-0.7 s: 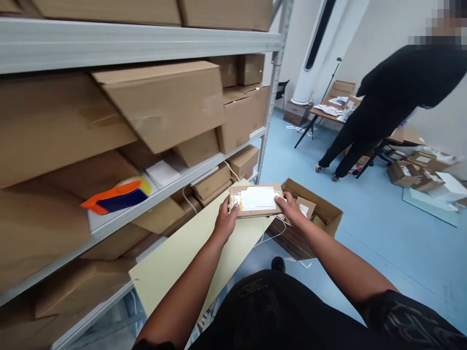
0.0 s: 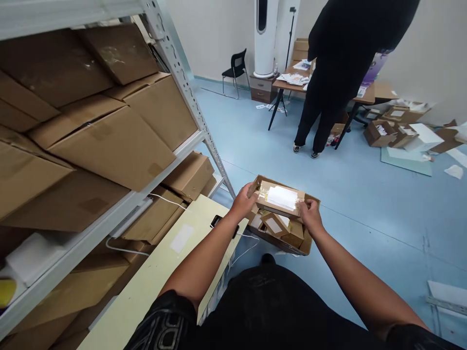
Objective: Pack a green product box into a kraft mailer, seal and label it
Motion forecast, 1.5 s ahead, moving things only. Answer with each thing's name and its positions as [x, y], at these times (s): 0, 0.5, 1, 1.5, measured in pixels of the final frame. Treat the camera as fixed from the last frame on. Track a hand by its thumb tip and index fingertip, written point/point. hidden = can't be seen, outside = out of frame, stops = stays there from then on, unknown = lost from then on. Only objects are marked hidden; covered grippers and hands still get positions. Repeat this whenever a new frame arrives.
kraft mailer box with white label: [279, 197] [296, 210] stops
left hand: [256, 192]/[253, 184] [189, 266]/[194, 269] [178, 307]/[182, 309] [194, 300]/[196, 307]
right hand: [300, 201]/[304, 201] [233, 232]/[236, 224] [224, 234]/[227, 223] [226, 233]/[228, 222]

